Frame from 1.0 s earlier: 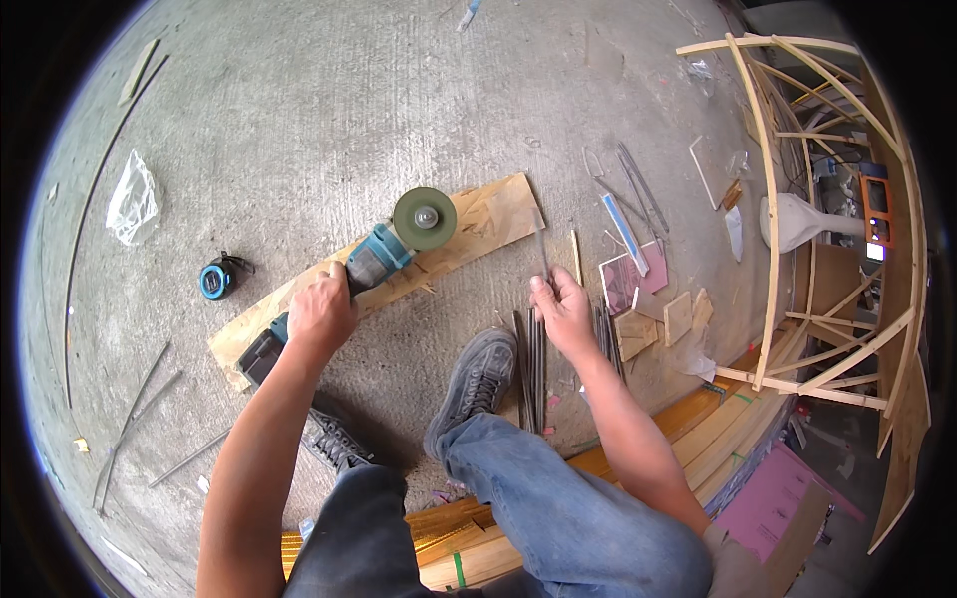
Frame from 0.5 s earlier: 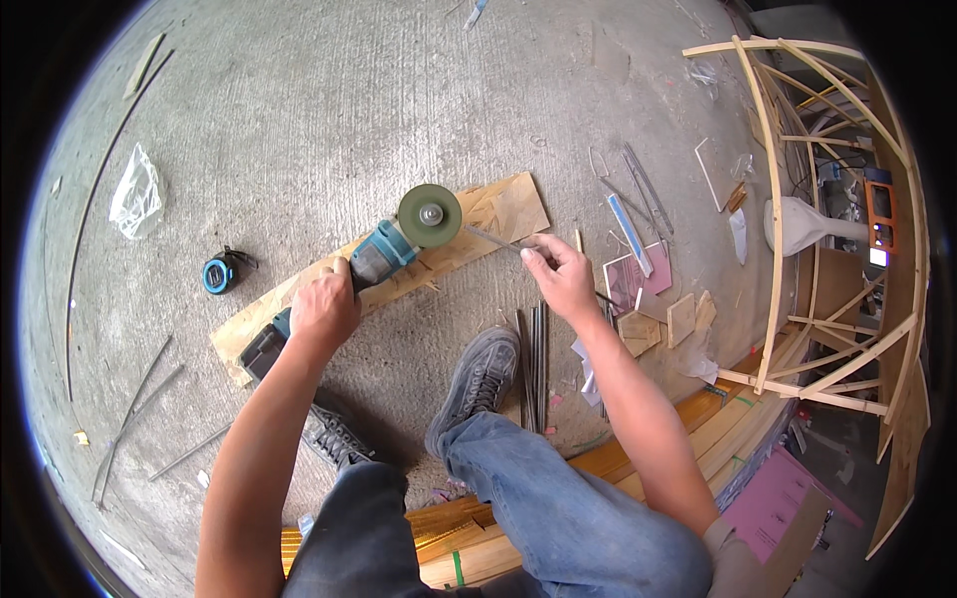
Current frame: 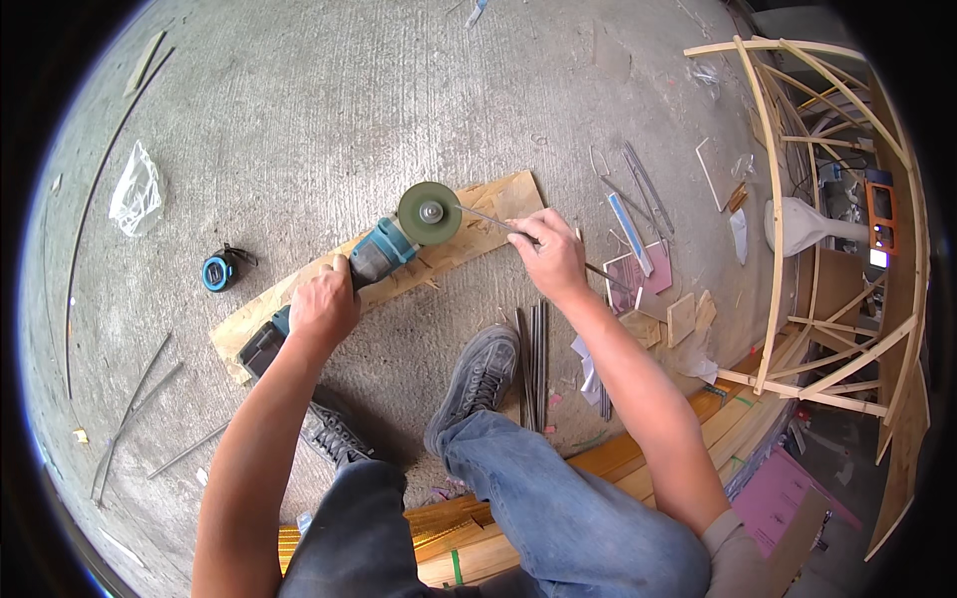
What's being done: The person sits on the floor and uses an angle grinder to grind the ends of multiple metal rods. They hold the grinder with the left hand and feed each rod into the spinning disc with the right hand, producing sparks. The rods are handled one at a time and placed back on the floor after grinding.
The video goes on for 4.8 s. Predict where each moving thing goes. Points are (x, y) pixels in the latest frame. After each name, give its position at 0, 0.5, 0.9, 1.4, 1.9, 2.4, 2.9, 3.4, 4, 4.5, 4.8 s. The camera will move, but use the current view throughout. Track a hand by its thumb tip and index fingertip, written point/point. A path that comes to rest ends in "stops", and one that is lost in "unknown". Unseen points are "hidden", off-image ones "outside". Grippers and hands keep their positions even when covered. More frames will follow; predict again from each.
thin metal rod: (544, 247) (545, 246) (543, 248) (540, 255) (540, 259) (541, 259) (542, 259) (540, 268) (548, 252) (554, 242) (561, 222)
right hand: (514, 237)/(513, 223) (512, 234)/(510, 230) (512, 240)/(511, 233) (511, 244)/(511, 238) (506, 246)/(510, 242) (509, 244)/(513, 244) (510, 241)/(515, 247) (506, 242)/(506, 260) (512, 234)/(516, 240) (513, 227)/(519, 227) (515, 217)/(514, 221)

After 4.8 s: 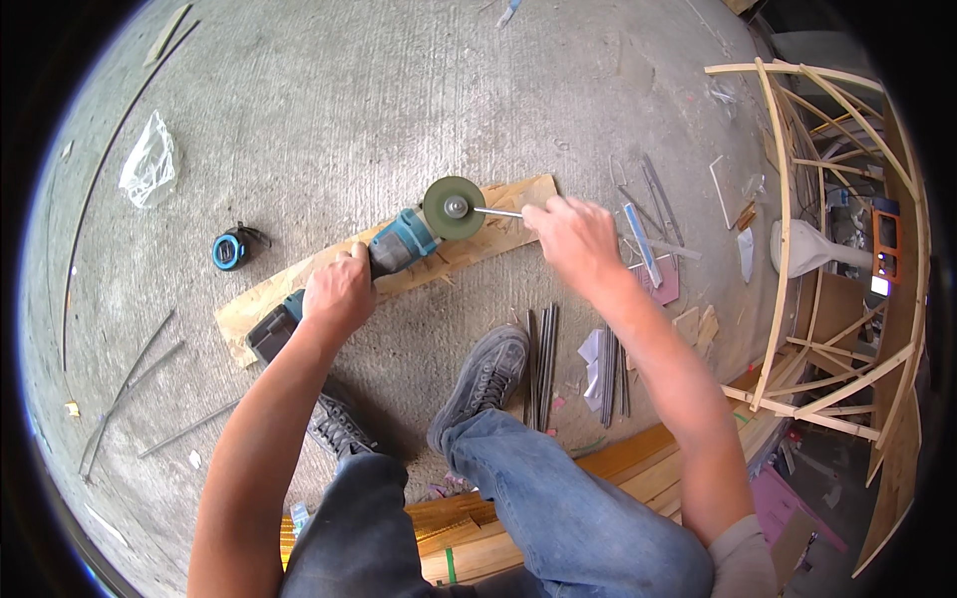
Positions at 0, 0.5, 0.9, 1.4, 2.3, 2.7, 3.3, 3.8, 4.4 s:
thin metal rod: (583, 227) (547, 134) (521, 127) (623, 356) hidden hidden hidden hidden hidden
thin metal rod: hidden hidden hidden hidden (552, 370) (565, 352) (560, 248) (569, 242) (569, 242)
right hand: (538, 219)/(536, 222) (496, 178)/(503, 187) (487, 180)/(492, 189) (609, 316)/(612, 308) (555, 362)/(561, 359) (561, 338)/(560, 335) (535, 235)/(537, 223) stops

